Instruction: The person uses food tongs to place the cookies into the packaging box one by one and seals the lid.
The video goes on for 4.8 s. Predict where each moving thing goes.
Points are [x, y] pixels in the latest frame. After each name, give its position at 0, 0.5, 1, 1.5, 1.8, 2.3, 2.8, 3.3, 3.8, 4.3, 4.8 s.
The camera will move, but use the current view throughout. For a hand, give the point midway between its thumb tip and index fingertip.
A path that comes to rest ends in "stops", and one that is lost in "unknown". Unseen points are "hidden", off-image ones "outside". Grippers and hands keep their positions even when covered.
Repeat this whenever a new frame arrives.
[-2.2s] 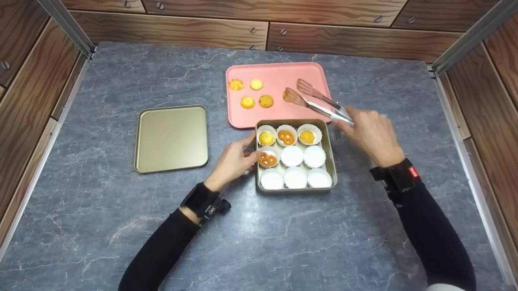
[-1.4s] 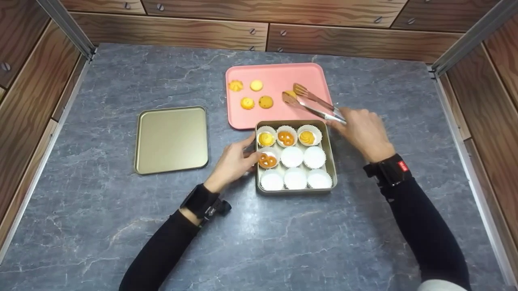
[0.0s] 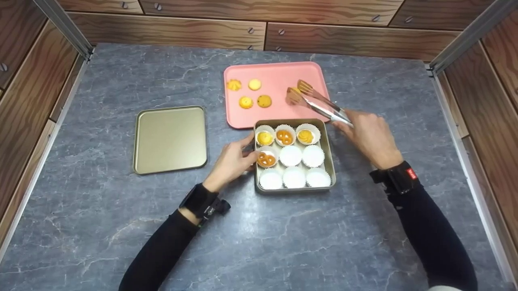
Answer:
metal food tongs: [321, 105] [324, 107] [327, 115] [336, 131] [336, 141] [335, 153] [334, 160] [332, 159] [331, 160] [329, 142] [317, 115]
chocolate chip cookie: [295, 93] [296, 93] [295, 98] [298, 113] [295, 125] [293, 143] [291, 152] [290, 153] [289, 156] stops
right hand: [344, 130] [347, 131] [352, 138] [361, 150] [362, 158] [363, 168] [360, 172] [358, 173] [358, 171] [356, 158] [342, 132]

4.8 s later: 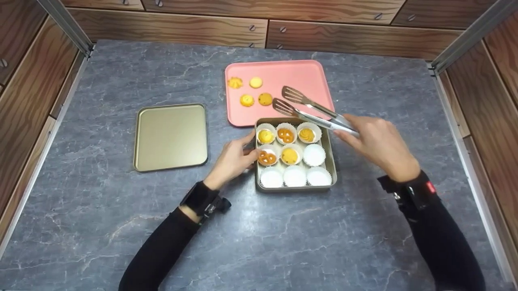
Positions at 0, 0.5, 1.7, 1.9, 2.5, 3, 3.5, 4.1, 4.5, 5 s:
metal food tongs: [318, 113] [305, 100] [292, 100] [292, 100] [294, 99] [304, 98] [321, 104] [334, 118] [343, 129] [351, 141]
chocolate chip cookie: [265, 99] [265, 99] [265, 99] [265, 98] [267, 97] [273, 92] [285, 93] [297, 104] [302, 113] [307, 129]
right hand: [343, 130] [330, 119] [319, 117] [319, 116] [320, 118] [330, 119] [346, 125] [360, 138] [368, 147] [379, 158]

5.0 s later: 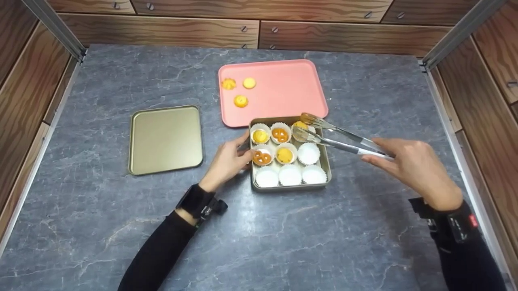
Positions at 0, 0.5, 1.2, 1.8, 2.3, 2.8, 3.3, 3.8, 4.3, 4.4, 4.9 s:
metal food tongs: [344, 138] [347, 151] [348, 154] [342, 154] [343, 148] [324, 121] [292, 103] [276, 104] [265, 105] stops
chocolate chip cookie: [300, 128] [303, 145] [307, 151] [308, 152] [305, 156] stops
right hand: [372, 154] [375, 164] [376, 162] [372, 163] [374, 158] [352, 136] [322, 120] [306, 123] [296, 122] stops

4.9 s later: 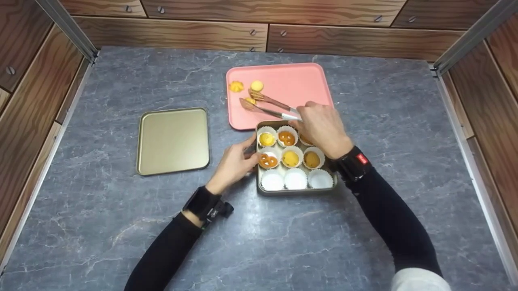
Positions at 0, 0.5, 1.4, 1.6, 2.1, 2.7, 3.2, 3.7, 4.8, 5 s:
metal food tongs: [273, 107] [278, 102] [291, 104] [297, 104] [309, 106] [322, 126] [323, 151] [318, 170] [315, 178] [317, 174]
golden swirl cookie: [249, 102] [254, 97] [266, 99] [271, 99] [278, 96] [282, 115] [280, 142] [274, 166] [272, 181] [272, 181]
right hand: [302, 126] [307, 123] [318, 124] [323, 125] [335, 127] [350, 146] [354, 166] [350, 179] stops

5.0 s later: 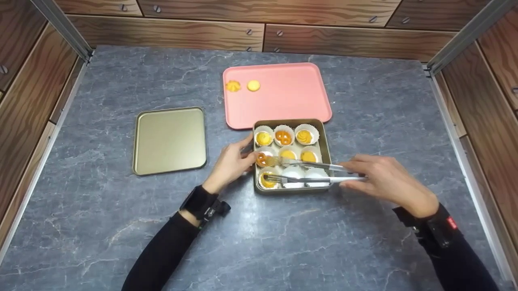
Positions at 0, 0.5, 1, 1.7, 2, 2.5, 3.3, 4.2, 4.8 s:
metal food tongs: [314, 172] [317, 132] [312, 106] [302, 95] [296, 93] [285, 92] [280, 91] [282, 90] [290, 94]
right hand: [345, 179] [346, 149] [339, 128] [327, 116] [323, 116] [314, 112] [306, 110] [307, 112] [316, 117]

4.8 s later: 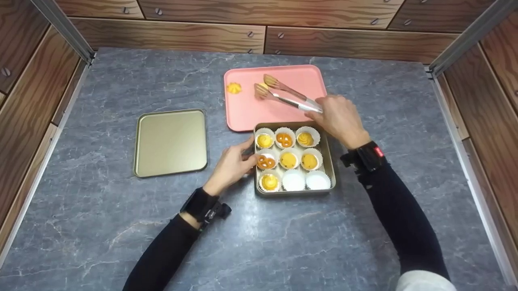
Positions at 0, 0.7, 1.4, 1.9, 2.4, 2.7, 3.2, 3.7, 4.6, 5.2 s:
metal food tongs: [291, 96] [306, 110] [327, 126] [341, 138] [344, 152] [343, 159] [346, 171] [343, 177] [326, 128] [300, 100]
pale yellow round cookie: [262, 88] [273, 98] [289, 111] [298, 123] [299, 141] [296, 151] [296, 169] [294, 177] [291, 180] [291, 180]
right hand: [317, 120] [332, 132] [354, 146] [368, 156] [374, 167] [374, 173] [377, 180] [373, 184] [355, 148] [327, 120]

